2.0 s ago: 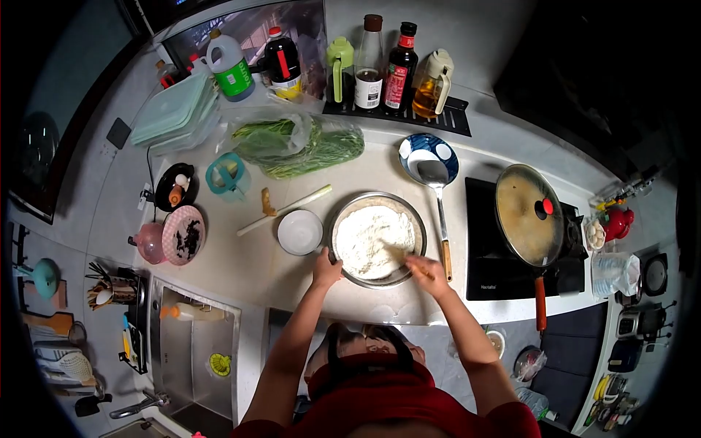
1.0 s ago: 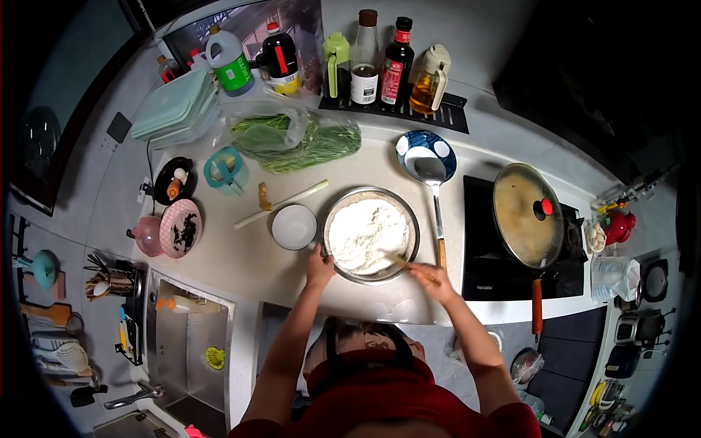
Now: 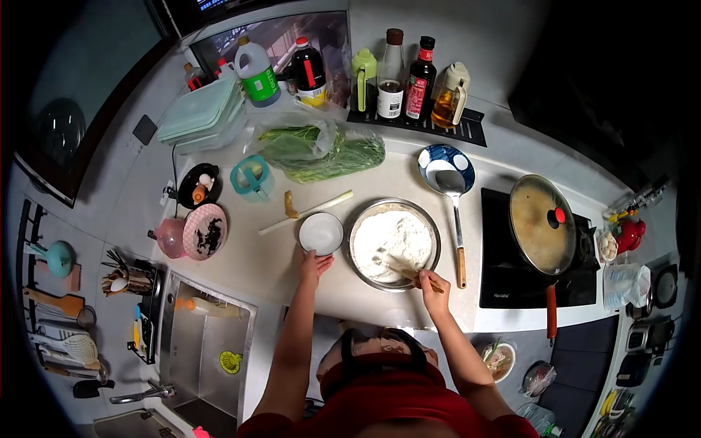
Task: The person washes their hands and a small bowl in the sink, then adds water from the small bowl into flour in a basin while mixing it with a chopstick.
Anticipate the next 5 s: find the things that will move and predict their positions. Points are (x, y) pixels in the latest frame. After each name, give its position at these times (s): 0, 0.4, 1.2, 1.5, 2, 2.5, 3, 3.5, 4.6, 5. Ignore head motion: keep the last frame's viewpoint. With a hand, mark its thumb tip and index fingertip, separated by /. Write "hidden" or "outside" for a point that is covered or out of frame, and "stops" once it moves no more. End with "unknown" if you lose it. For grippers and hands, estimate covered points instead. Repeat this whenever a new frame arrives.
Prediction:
small white bowl: (321, 234) (324, 226) (352, 222) (337, 224) (330, 231) (333, 231) (334, 230) (338, 228) (341, 220) (327, 230)
wooden chopsticks: (415, 276) (413, 275) (414, 289) (400, 250) (414, 251) (423, 251) (398, 262) (393, 261) (396, 271) (398, 257)
left hand: (313, 249)/(311, 246) (318, 245)/(313, 235) (341, 241)/(336, 228) (329, 244)/(325, 234) (324, 251)/(319, 240) (325, 250)/(322, 241) (326, 248)/(324, 239) (329, 246)/(326, 236) (335, 240)/(322, 227) (322, 247)/(310, 238)
right hand: (422, 273)/(417, 275) (426, 278)/(419, 278) (422, 285)/(419, 289) (404, 257)/(403, 253) (417, 262)/(416, 257) (424, 260)/(423, 256) (402, 267)/(401, 264) (399, 267)/(398, 263) (399, 282)/(398, 275) (401, 263)/(400, 256)

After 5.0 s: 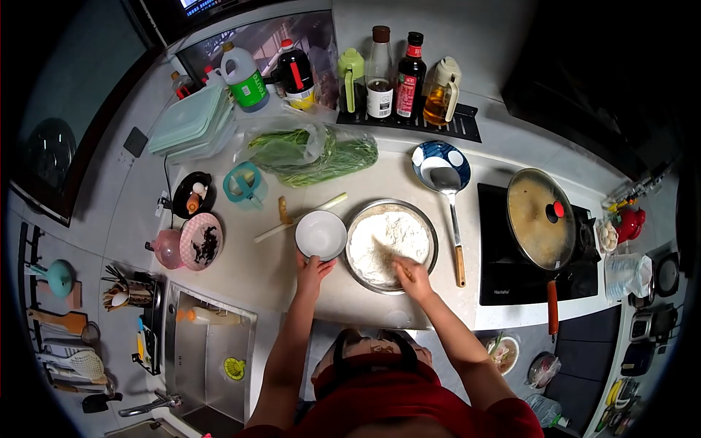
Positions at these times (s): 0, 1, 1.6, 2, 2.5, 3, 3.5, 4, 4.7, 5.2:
small white bowl: (321, 235) (330, 235) (339, 235) (343, 230) (344, 232) (348, 227) (368, 211) (355, 209) (340, 224) (338, 225)
wooden chopsticks: (394, 260) (414, 260) (407, 273) (402, 266) (423, 268) (412, 270) (422, 276) (395, 260) (385, 266) (397, 262)
left hand: (317, 253)/(305, 244) (325, 255)/(319, 244) (333, 254)/(328, 243) (337, 248)/(332, 235) (337, 250)/(331, 236) (341, 246)/(334, 234) (361, 233)/(341, 215) (351, 231)/(331, 216) (336, 246)/(320, 231) (334, 247)/(321, 233)
right hand: (398, 265)/(396, 259) (418, 270)/(417, 267) (411, 281)/(409, 274) (405, 274)/(404, 268) (425, 276)/(425, 274) (415, 278)/(414, 273) (426, 282)/(425, 277) (398, 268)/(398, 262) (388, 274)/(387, 269) (402, 268)/(401, 265)

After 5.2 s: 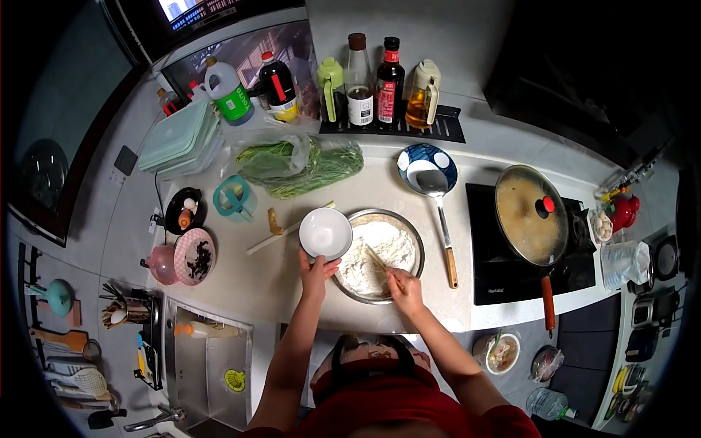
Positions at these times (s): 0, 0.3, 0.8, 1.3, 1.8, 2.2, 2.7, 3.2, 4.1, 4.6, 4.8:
small white bowl: (325, 234) (326, 235) (323, 235) (322, 237) (322, 237) (327, 233) (329, 219) (329, 219) (305, 247) stops
wooden chopsticks: (386, 268) (378, 273) (409, 259) (394, 268) (376, 272) (393, 266) (399, 259) (379, 261) (372, 272) (385, 257) (367, 275)
left hand: (322, 256)/(309, 243) (322, 256)/(308, 243) (320, 258)/(304, 245) (318, 259)/(304, 246) (319, 260)/(305, 246) (324, 255)/(308, 240) (327, 241)/(305, 226) (326, 241)/(304, 225) (303, 265)/(295, 255) (320, 272)/(324, 277) (338, 269)/(338, 273)
right hand: (391, 274)/(390, 271) (384, 279)/(382, 274) (412, 266)/(412, 267) (397, 276)/(398, 278) (380, 279)/(379, 274) (398, 270)/(397, 268) (406, 263)/(404, 262) (383, 267)/(383, 264) (377, 279)/(375, 274) (389, 265)/(389, 262) (373, 282)/(371, 277)

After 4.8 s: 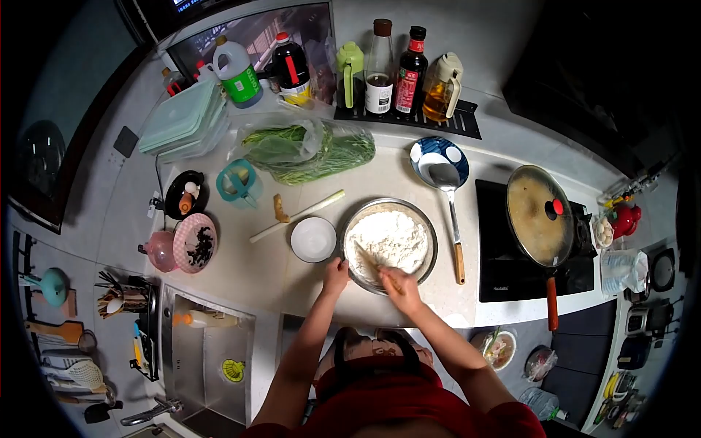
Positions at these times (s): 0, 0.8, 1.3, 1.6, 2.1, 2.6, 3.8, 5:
small white bowl: (313, 239) (313, 239) (313, 239) (313, 239) (313, 239) (313, 239) (313, 239) (357, 215)
wooden chopsticks: (379, 268) (395, 262) (383, 261) (427, 243) (414, 261) (386, 269) (403, 265) (421, 265)
left hand: (346, 260)/(346, 264) (359, 265)/(341, 248) (361, 269)/(345, 255) (358, 266)/(341, 248) (358, 263)/(342, 250) (363, 270)/(352, 261) (357, 270)/(353, 268) (352, 234)/(341, 218)
right hand: (385, 276)/(383, 270) (401, 270)/(400, 266) (392, 270)/(389, 262) (428, 250)/(427, 245) (421, 268)/(418, 262) (390, 275)/(388, 270) (407, 273)/(405, 270) (430, 268)/(424, 266)

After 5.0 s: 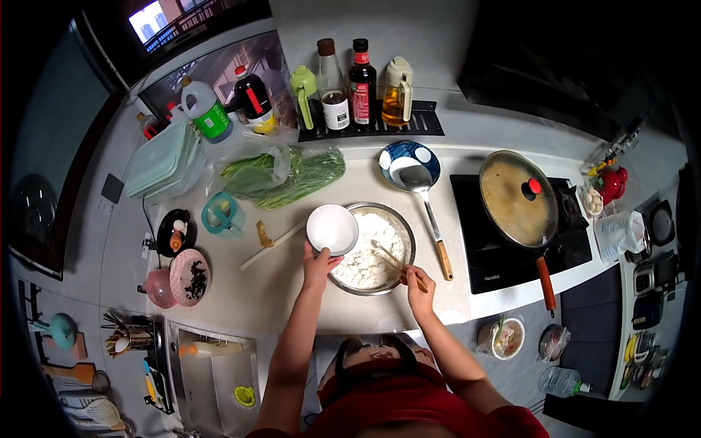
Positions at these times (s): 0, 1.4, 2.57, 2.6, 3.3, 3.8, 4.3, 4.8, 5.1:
small white bowl: (332, 230) (291, 252) stops
wooden chopsticks: (401, 268) (361, 265) (385, 247) (381, 247) (371, 248) (399, 251) (364, 269) (393, 256) (357, 283)
left hand: (329, 249)/(318, 235) (295, 269)/(288, 261) (334, 276)/(315, 255) stops
right hand: (410, 269)/(405, 269) (366, 272)/(365, 267) (389, 255)/(388, 248) (385, 255)/(383, 248) (377, 258)/(377, 253) (404, 257)/(402, 253) (369, 275)/(367, 270) (399, 262)/(398, 258) (365, 287)/(362, 285)

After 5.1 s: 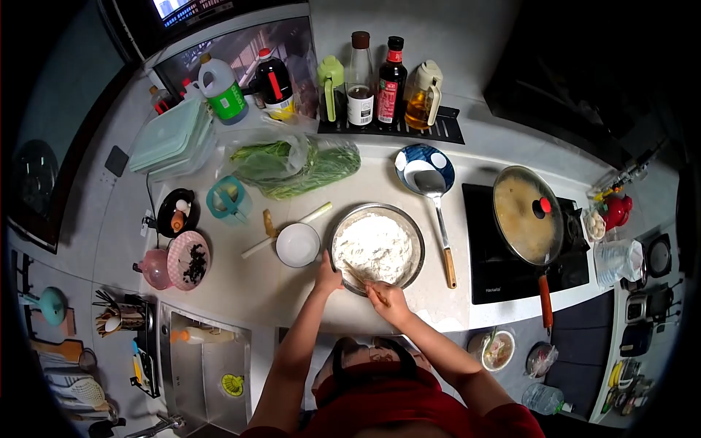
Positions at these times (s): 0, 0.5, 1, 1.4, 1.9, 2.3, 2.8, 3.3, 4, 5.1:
small white bowl: (298, 245) (298, 245) (298, 245) (298, 245) (298, 245) (298, 245) (298, 245) (298, 245) (298, 245) (335, 241)
wooden chopsticks: (366, 284) (388, 275) (393, 261) (413, 266) (431, 263) (404, 280) (385, 287) (381, 266) (419, 269) (412, 270)
steel basin of flour: (377, 249) (377, 251) (381, 257) (388, 258) (389, 252) (389, 251) (385, 251) (382, 256) stops
left hand: (338, 272)/(324, 250) (338, 271)/(324, 247) (336, 264)/(327, 246) (347, 284)/(339, 277) (343, 264)/(341, 258) (348, 269)/(340, 257) (354, 274)/(343, 271) (342, 268)/(337, 267) (318, 264)/(326, 273) (326, 263)/(310, 240)
right hand: (373, 288)/(370, 286) (393, 282)/(391, 276) (397, 269)/(395, 265) (416, 272)/(415, 267) (436, 266)/(433, 263) (407, 287)/(404, 281) (393, 293)/(391, 286) (390, 271)/(388, 267) (423, 270)/(420, 270) (418, 270)/(414, 269)

